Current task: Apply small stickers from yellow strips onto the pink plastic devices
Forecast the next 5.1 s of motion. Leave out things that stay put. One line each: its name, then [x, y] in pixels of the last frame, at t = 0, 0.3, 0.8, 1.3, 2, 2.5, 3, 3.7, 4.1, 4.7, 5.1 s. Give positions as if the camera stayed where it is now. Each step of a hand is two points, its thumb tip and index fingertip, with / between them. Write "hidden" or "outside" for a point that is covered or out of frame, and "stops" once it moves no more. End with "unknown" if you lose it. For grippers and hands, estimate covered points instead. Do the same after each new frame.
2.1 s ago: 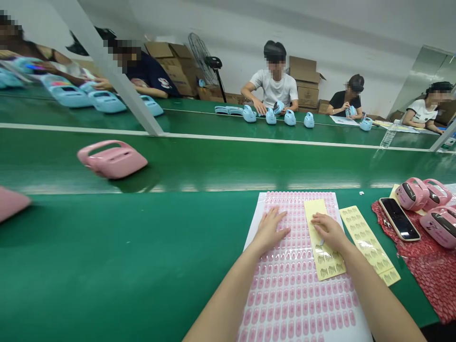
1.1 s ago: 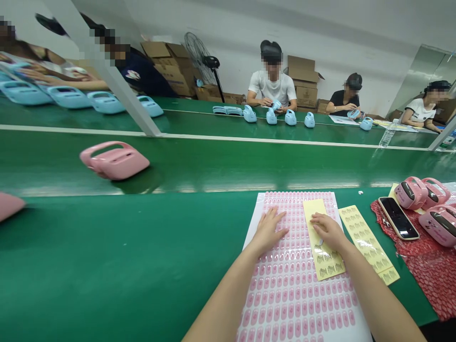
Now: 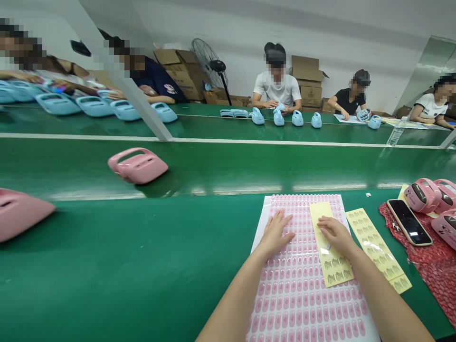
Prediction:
right hand: [321, 230]/[315, 227] [322, 229]/[315, 227] [323, 228]/[316, 225] [323, 228]/[317, 225] [322, 228]/[316, 224] [321, 228]/[314, 225] [323, 220]/[317, 220] [322, 223]/[316, 224] [323, 224]/[318, 224] [324, 224]/[319, 224] [318, 230]/[312, 226]

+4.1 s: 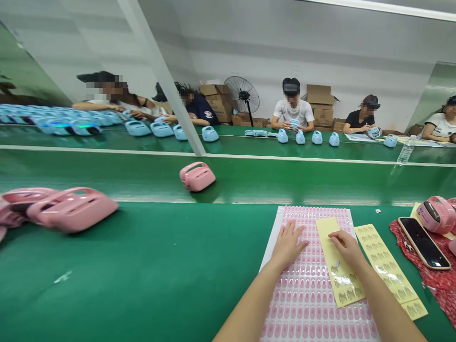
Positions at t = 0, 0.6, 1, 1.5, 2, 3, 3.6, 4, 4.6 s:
pink plastic device with handle: [198, 177] [198, 177] [198, 177] [198, 177] [201, 175] [299, 226] [302, 250] [279, 230] [286, 230]
left hand: [307, 241]/[304, 227] [300, 237]/[308, 230] [292, 245]/[299, 233] [220, 192]/[220, 191] [201, 171]/[204, 172] [314, 246]/[311, 239] [265, 240]/[300, 226] [256, 226]/[270, 216] [278, 225]/[287, 220]
right hand: [332, 237]/[327, 237] [333, 237]/[329, 237] [328, 243]/[322, 239] [318, 246]/[310, 237] [324, 253]/[310, 241] [323, 227]/[317, 216] [315, 222]/[306, 215] [328, 269]/[323, 254] [326, 271]/[325, 272]

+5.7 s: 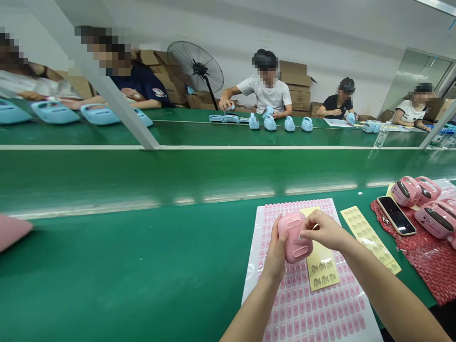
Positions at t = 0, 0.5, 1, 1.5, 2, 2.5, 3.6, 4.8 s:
pink plastic device with handle: [295, 237] [295, 237] [292, 235] [294, 235] [294, 236] [294, 236] [294, 236] [282, 230]
left hand: [286, 226]/[282, 214] [286, 226]/[283, 214] [284, 225]/[284, 215] [285, 225]/[286, 216] [285, 225]/[285, 214] [286, 225]/[286, 215] [287, 226]/[284, 215] [266, 224]/[279, 216]
right hand: [301, 236]/[303, 237] [302, 239]/[305, 239] [301, 246]/[306, 246] [302, 237]/[304, 236] [302, 236]/[304, 235] [302, 235]/[303, 234] [302, 229]/[301, 233] [329, 200]/[325, 198]

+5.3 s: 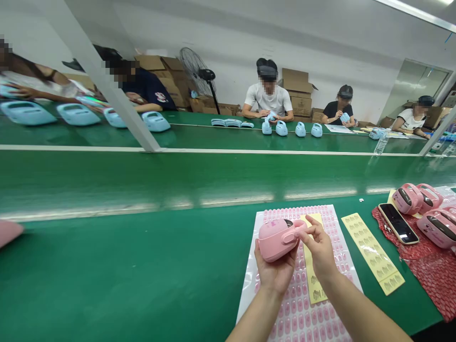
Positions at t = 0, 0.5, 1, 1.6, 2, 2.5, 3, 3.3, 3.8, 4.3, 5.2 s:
pink plastic device with handle: [279, 239] [279, 241] [281, 241] [279, 239] [280, 238] [293, 237] [307, 244] [314, 253] stops
left hand: [265, 236]/[276, 222] [265, 240]/[276, 227] [268, 239]/[282, 227] [269, 238]/[276, 223] [268, 235]/[278, 223] [282, 230]/[284, 221] [312, 264]/[295, 224] [319, 272]/[310, 231] stops
right hand: [301, 230]/[301, 235] [291, 236]/[292, 242] [295, 237]/[291, 241] [330, 209]/[327, 200] [327, 206]/[325, 205] [332, 209]/[328, 215] [320, 233]/[321, 233] [321, 242]/[321, 243] [323, 243]/[322, 247] stops

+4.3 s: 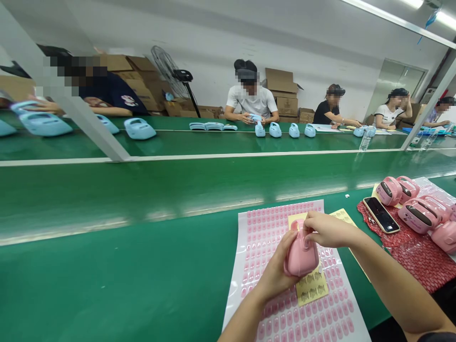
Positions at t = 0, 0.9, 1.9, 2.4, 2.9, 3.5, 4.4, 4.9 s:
pink plastic device with handle: [301, 253] [301, 252] [302, 252] [303, 253] [298, 229] [310, 175] [321, 175] [321, 175]
left hand: [304, 272]/[296, 233] [304, 271]/[296, 232] [303, 271]/[295, 233] [303, 270]/[294, 236] [298, 259]/[276, 228] [303, 265]/[305, 243] [305, 268]/[312, 250] [306, 269]/[313, 248]
right hand: [309, 240]/[306, 244] [307, 242]/[306, 245] [306, 239]/[305, 243] [299, 245]/[295, 218] [310, 209]/[310, 216] [320, 174]/[321, 172] [280, 212]/[281, 209] [280, 223]/[276, 220]

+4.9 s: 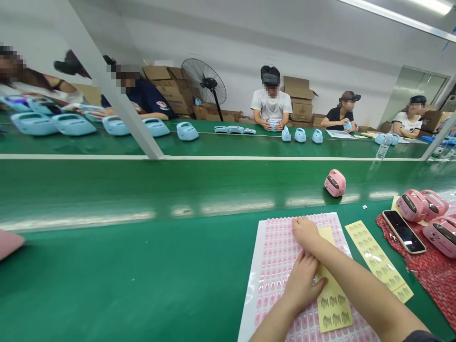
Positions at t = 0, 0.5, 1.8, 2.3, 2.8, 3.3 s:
partly used yellow sticker strip: [331, 283] [331, 283] [322, 260] [317, 250] stops
left hand: [322, 281]/[329, 259] [321, 279]/[327, 261] [307, 266]/[318, 261] [311, 267]/[316, 258] [312, 266]/[318, 256] [318, 279]/[320, 256]
right hand: [295, 228]/[291, 224] [316, 228]/[314, 219] [332, 233]/[326, 233] stops

